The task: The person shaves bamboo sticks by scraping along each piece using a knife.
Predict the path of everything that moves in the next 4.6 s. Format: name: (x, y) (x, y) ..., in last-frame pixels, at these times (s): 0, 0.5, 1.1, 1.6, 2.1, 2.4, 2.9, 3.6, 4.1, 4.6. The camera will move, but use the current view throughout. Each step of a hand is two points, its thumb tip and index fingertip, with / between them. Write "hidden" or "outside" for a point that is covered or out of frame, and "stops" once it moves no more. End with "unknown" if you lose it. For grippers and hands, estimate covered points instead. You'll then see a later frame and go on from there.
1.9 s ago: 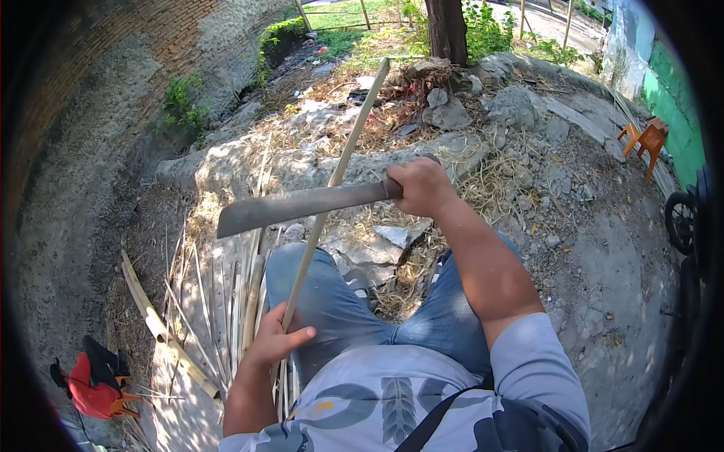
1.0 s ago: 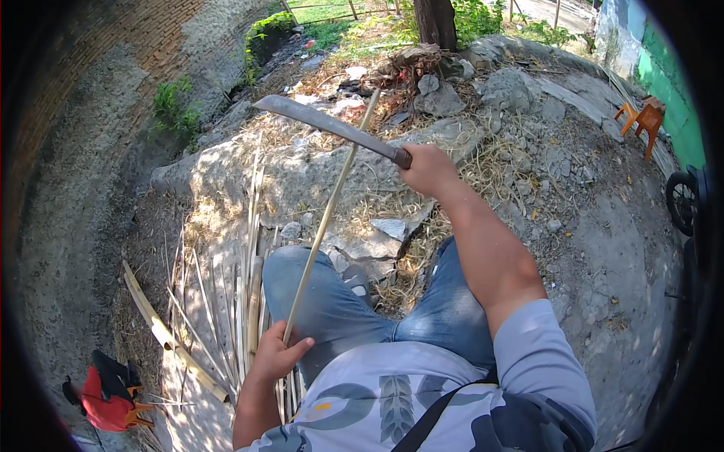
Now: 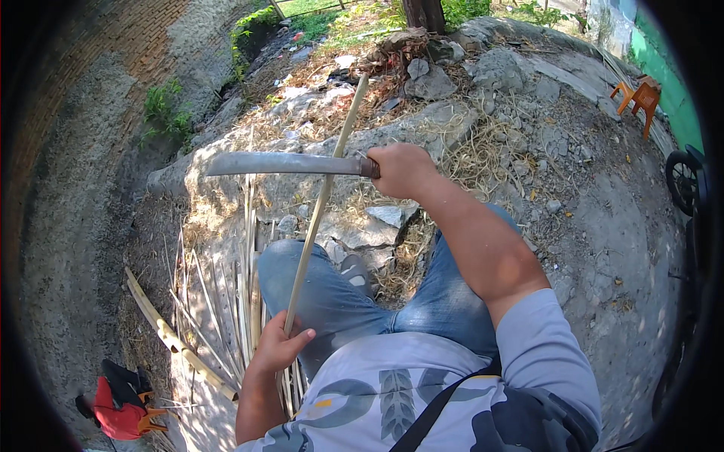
machete with brown handle: (308, 164) (328, 118) (305, 229) (295, 239) (292, 184) (294, 230) (290, 188) (286, 221) (313, 144) (316, 155)
long flat bamboo strip: (316, 221) (307, 217) (313, 203) (304, 196) (312, 207) (308, 206) (295, 205) (289, 231) (306, 231) (318, 226)
left hand: (315, 332)/(300, 327) (310, 336)/(293, 331) (310, 309)/(299, 310) (300, 303)/(301, 307) (308, 306)/(305, 308) (315, 328)/(301, 315) (321, 316)/(303, 309) (310, 338)/(296, 329) (314, 342)/(303, 335) (322, 342)/(309, 336)
right hand: (381, 177)/(380, 169) (392, 155)/(395, 150) (361, 200)/(357, 192) (354, 205)/(350, 197) (366, 187)/(365, 176) (355, 202)/(352, 194) (369, 182)/(368, 172) (356, 206)/(350, 195) (386, 172)/(384, 163) (388, 171)/(386, 163)

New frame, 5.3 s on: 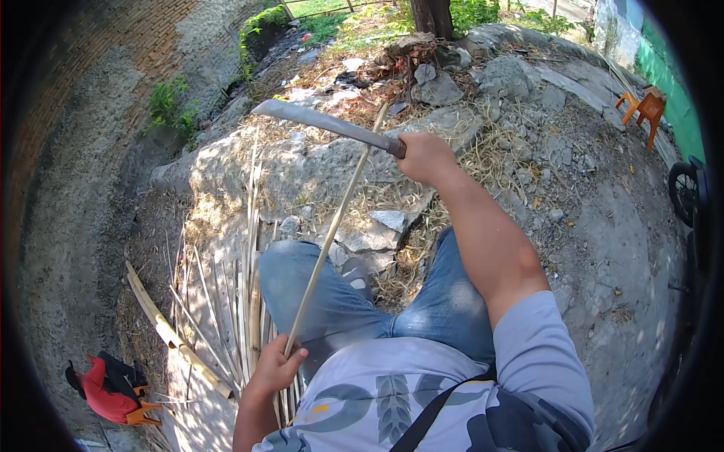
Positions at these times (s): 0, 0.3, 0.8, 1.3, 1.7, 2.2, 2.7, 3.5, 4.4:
machete with brown handle: (339, 125) (301, 145) (340, 120) (306, 227) (292, 223) (296, 218) (312, 217) (302, 208) (306, 271)
long flat bamboo strip: (328, 242) (312, 231) (313, 240) (314, 244) (303, 233) (305, 231) (318, 232) (309, 223) (306, 224)
left hand: (307, 351)/(298, 349) (300, 339)/(300, 345) (322, 358)/(309, 346) (321, 348)/(309, 340) (319, 335)/(307, 326) (317, 337)/(305, 334) (321, 338)/(311, 333) (316, 331)/(303, 325) (319, 329)/(305, 325)
right hand: (403, 160)/(402, 152) (376, 171)/(378, 163) (396, 164)/(398, 156) (370, 211)/(368, 203) (363, 210)/(356, 200) (366, 204)/(360, 194) (379, 194)/(376, 184) (370, 195)/(369, 185) (348, 231)/(346, 225)

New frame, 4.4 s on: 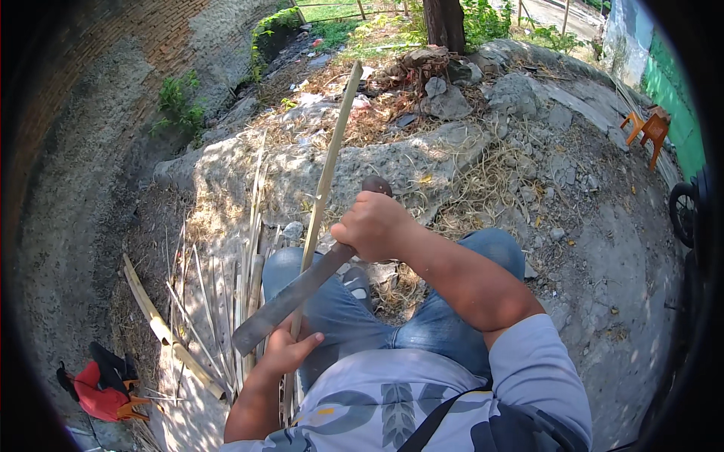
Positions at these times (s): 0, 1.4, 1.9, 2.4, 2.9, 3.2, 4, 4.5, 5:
machete with brown handle: (312, 278) (310, 201) (316, 194) (315, 228) (320, 194) (319, 214) (317, 257) (318, 182) (332, 150)
long flat bamboo strip: (313, 231) (319, 223) (317, 226) (322, 226) (327, 226) (327, 230) (327, 233) (331, 229) (325, 227)
left hand: (320, 336)/(307, 331) (320, 330)/(307, 333) (322, 324)/(311, 326) stops
right hand: (357, 241)/(355, 234) (379, 201)/(381, 188) (382, 203)/(381, 192) (380, 212)/(378, 202) (389, 201)/(388, 190) (386, 208)/(386, 198) (371, 230)/(366, 223) (390, 197)/(393, 187) (400, 178)/(404, 170)

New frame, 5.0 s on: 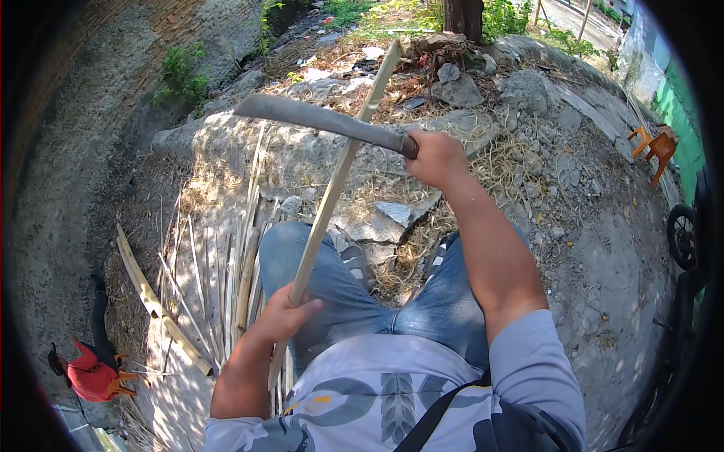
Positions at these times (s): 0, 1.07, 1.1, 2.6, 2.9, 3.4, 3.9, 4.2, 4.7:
machete with brown handle: (342, 124) (314, 208) (313, 220) (309, 238) (321, 173) (316, 232) (320, 192) (320, 183) (311, 188)
left hand: (321, 305)/(306, 306) (320, 305)/(304, 303) (321, 305)/(305, 302) (319, 307)/(302, 301) (322, 307)/(306, 299) (317, 307)/(302, 302) (318, 307)/(303, 299) (313, 319)/(298, 309) (318, 322)/(303, 316)
right hand: (410, 159)/(414, 151) (384, 199)/(381, 190) (379, 204)/(376, 195) (366, 213)/(362, 206) (394, 184)/(392, 174) (376, 204)/(374, 194) (387, 191)/(386, 181) (384, 186)/(383, 178) (382, 193)/(380, 181)

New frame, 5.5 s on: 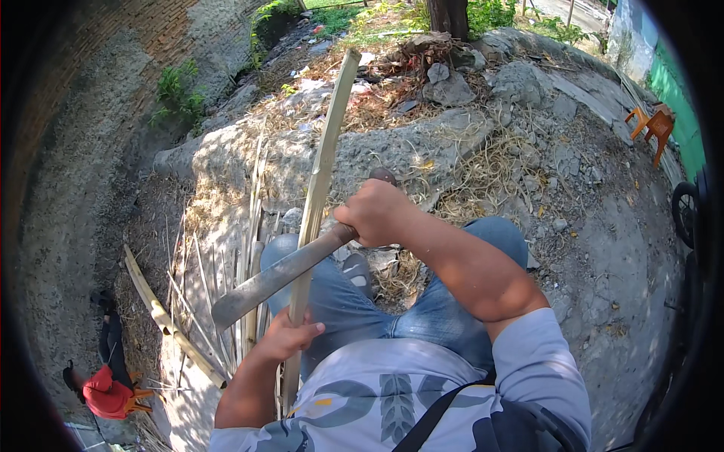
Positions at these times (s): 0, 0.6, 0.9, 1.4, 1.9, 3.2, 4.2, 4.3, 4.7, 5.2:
machete with brown handle: (303, 259) (300, 215) (309, 238) (305, 255) (307, 194) (313, 183) (312, 234) (321, 171) (320, 156) (363, 101)
long flat bamboo strip: (310, 221) (302, 230) (307, 224) (303, 231) (306, 230) (306, 233) (311, 237) stops
left hand: (321, 327)/(306, 322) (311, 340)/(297, 330) (312, 338)/(299, 333) (313, 340)/(301, 332) (306, 345)/(295, 338) (310, 349)/(297, 342) (307, 358)/(296, 351) (304, 363)/(295, 354) (305, 360)/(296, 352) (294, 367)/(284, 358)
right hand: (359, 227)/(355, 217) (371, 204)/(370, 193) (364, 213)/(360, 204) (363, 226)/(357, 217) (379, 197)/(377, 186) (385, 190)/(384, 180) (374, 202)/(371, 194) (390, 173)/(391, 166) (391, 172)/(395, 163) (417, 148)/(423, 142)

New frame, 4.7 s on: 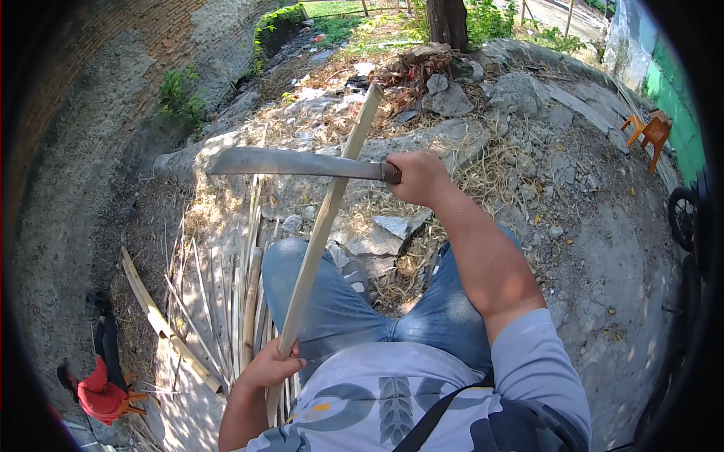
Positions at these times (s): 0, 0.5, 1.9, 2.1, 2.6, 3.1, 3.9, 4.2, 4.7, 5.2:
machete with brown handle: (322, 164) (365, 111) (406, 59) (331, 127) (332, 147) (311, 247) (322, 166) (319, 146) (347, 120) (328, 216)
long flat bamboo strip: (318, 241) (316, 242) (283, 223) (279, 219) (300, 229) (310, 224) (316, 235) (309, 234) (306, 230) (316, 237)
left hand: (305, 363)/(296, 356) (293, 370)/(284, 361) (285, 346)/(276, 343) (283, 323)/(280, 323) (290, 324)/(286, 324) (299, 320)/(296, 320) (286, 340)/(282, 339) (288, 339)/(285, 338) (285, 350)/(277, 343) (296, 351)/(287, 344)
right hand: (390, 180)/(394, 171) (416, 157)/(422, 152) (427, 136)/(437, 137) (398, 161)/(404, 155) (396, 185)/(398, 175) (372, 216)/(368, 206) (394, 187)/(391, 178) (391, 178)/(396, 170) (407, 166)/(411, 159) (389, 190)/(389, 182)

